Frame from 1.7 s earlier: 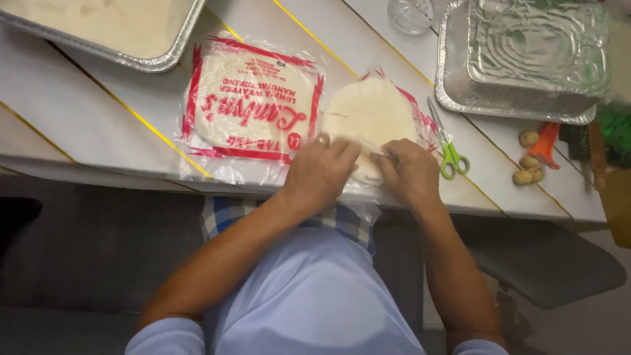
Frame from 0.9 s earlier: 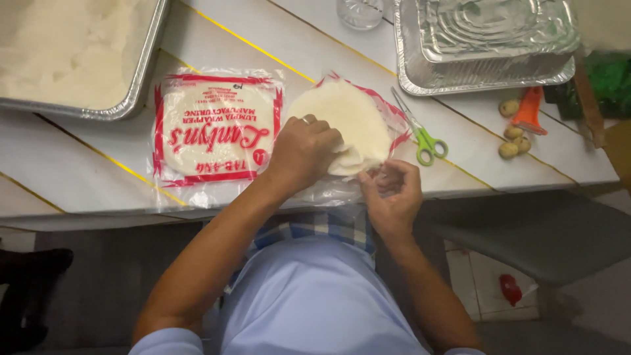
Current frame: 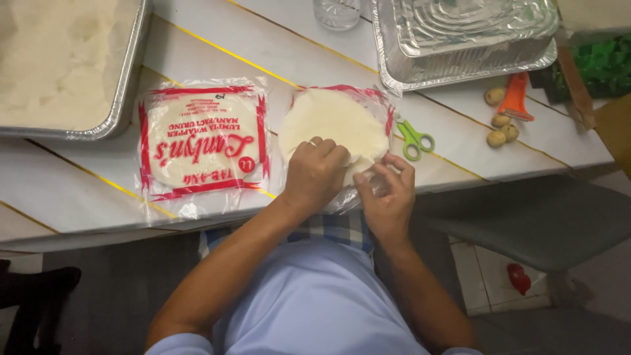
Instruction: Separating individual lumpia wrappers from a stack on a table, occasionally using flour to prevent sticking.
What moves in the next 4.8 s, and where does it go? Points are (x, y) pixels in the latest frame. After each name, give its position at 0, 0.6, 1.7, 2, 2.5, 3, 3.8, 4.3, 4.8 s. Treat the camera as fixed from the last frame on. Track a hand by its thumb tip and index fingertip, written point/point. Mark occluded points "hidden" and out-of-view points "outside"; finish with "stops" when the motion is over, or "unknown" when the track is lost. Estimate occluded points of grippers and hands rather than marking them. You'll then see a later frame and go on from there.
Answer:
left hand: (342, 155)/(340, 163) (347, 153)/(342, 158) (353, 159)/(348, 156) (348, 152)/(345, 152) (343, 151)/(342, 148) (348, 150)/(343, 153) (342, 146)/(339, 144) (351, 148)/(352, 143) (346, 135)/(341, 129)
right hand: (356, 175)/(372, 168) (357, 175)/(362, 179) (355, 178)/(359, 180) (353, 177)/(359, 181) (353, 182)/(364, 180) (339, 192)/(351, 169) (339, 195)/(351, 173) (338, 189)/(352, 165) (339, 191)/(353, 163)

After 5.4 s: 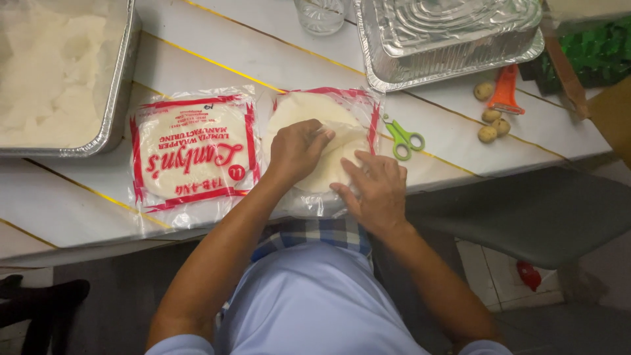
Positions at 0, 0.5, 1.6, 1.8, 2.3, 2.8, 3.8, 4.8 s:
left hand: (329, 134)/(322, 129) (325, 127)/(320, 126) (317, 127)/(320, 116) (318, 128)/(320, 118) (316, 147)/(313, 118) (309, 140)/(307, 116) (306, 147)/(302, 121) (328, 145)/(333, 133)
right hand: (333, 186)/(344, 162) (344, 168)/(346, 152) (355, 159)/(347, 154) (352, 156)/(347, 152) (348, 153)/(343, 145) (349, 146)/(360, 135) (340, 145)/(338, 145) (347, 135)/(344, 130)

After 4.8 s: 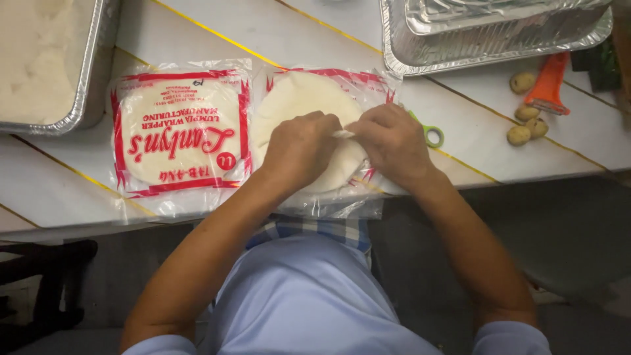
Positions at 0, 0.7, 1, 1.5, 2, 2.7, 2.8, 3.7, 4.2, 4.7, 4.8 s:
single thin lumpia wrapper: (314, 106) (313, 107) (318, 103) (313, 107) (308, 114) (320, 127) (317, 128) (312, 129) (308, 135) (304, 144) (304, 145)
stack of round lumpia wrappers: (311, 134) (309, 134) (310, 136) (310, 136) (310, 136) (310, 136) (310, 136) (324, 140) stops
left hand: (331, 140)/(338, 126) (338, 135)/(343, 130) (330, 131)/(334, 126) (325, 134)/(324, 127) (326, 145)/(324, 138) (325, 138)/(315, 118) (339, 135)/(320, 112) (312, 127)/(313, 105) (312, 129)/(310, 112) (319, 116)/(322, 102) (321, 116)/(325, 103)
right hand: (353, 130)/(351, 124) (357, 142)/(373, 106) (355, 144)/(373, 107) (355, 143)/(357, 125) (344, 108)/(347, 123) (347, 122)/(350, 120) (351, 112)/(348, 119) (344, 149)/(336, 126) (345, 136)/(339, 111) (340, 132)/(335, 114) (339, 138)/(335, 117)

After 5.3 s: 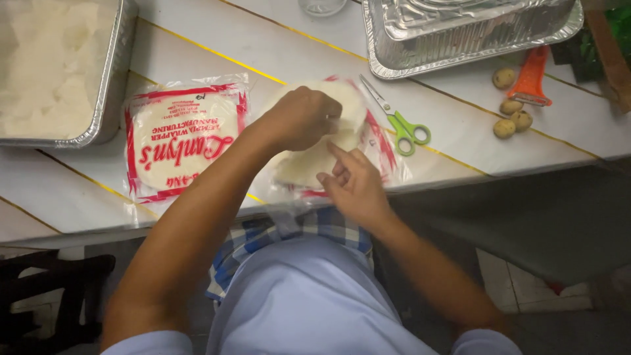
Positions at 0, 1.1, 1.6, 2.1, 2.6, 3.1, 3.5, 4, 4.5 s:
single thin lumpia wrapper: (320, 118) (317, 105) (319, 104) (318, 103) (310, 99) (299, 99) (296, 101) (301, 116) (300, 119)
empty clear and red plastic bag: (325, 148) (311, 142) stops
left hand: (330, 127)/(340, 117) (315, 113)/(314, 112) (314, 112)/(312, 112) (311, 112)/(310, 110) (324, 121)/(329, 109) (339, 127)/(340, 109) (339, 117)/(341, 109) (328, 105)/(330, 98) (323, 101)/(323, 96)
right hand: (323, 176)/(329, 145) (319, 162)/(318, 145) (321, 159)/(332, 130) (323, 159)/(338, 124) (326, 161)/(342, 126) (325, 163)/(340, 125) (330, 164)/(352, 119) (325, 160)/(346, 123) (329, 151)/(344, 125)

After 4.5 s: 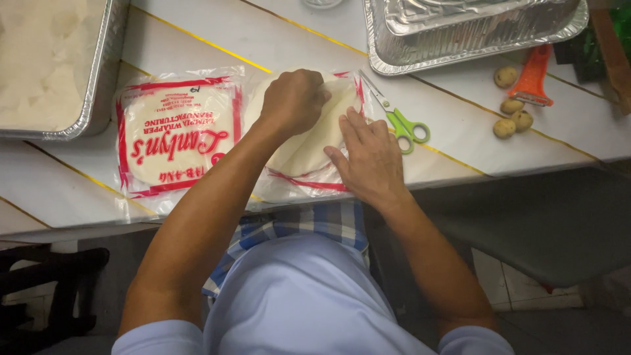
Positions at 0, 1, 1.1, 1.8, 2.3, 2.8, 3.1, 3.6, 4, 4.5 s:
single thin lumpia wrapper: (296, 112) (299, 117) (300, 117) (292, 112) (283, 107) (278, 104) (275, 102) (269, 100) stops
left hand: (320, 94)/(320, 89) (315, 90)/(311, 85) (315, 91)/(311, 84) (296, 79)/(277, 93) (281, 70)/(261, 85) (269, 67)/(245, 79) (260, 69)/(236, 78) (252, 64)/(227, 74) (252, 63)/(231, 77) (246, 66)/(224, 79)
right hand: (325, 146)/(341, 118) (325, 130)/(333, 104) (327, 131)/(334, 106) (328, 134)/(337, 110) (328, 134)/(337, 111) (328, 133)/(337, 111) (327, 134)/(337, 111) (327, 133)/(336, 111) (314, 134)/(329, 116) (296, 136)/(296, 115)

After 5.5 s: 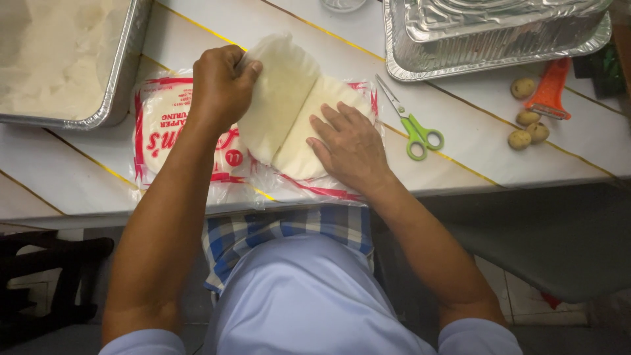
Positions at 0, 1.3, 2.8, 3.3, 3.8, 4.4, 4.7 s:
single thin lumpia wrapper: (276, 98) (263, 96) (250, 92) (245, 91) (239, 90) (197, 82) (241, 104)
left hand: (253, 66)/(230, 82) (233, 69)/(214, 88) (214, 64)/(205, 84) (206, 67)/(199, 85) (201, 62)/(199, 78) (163, 51)/(169, 62) (231, 79)/(230, 87)

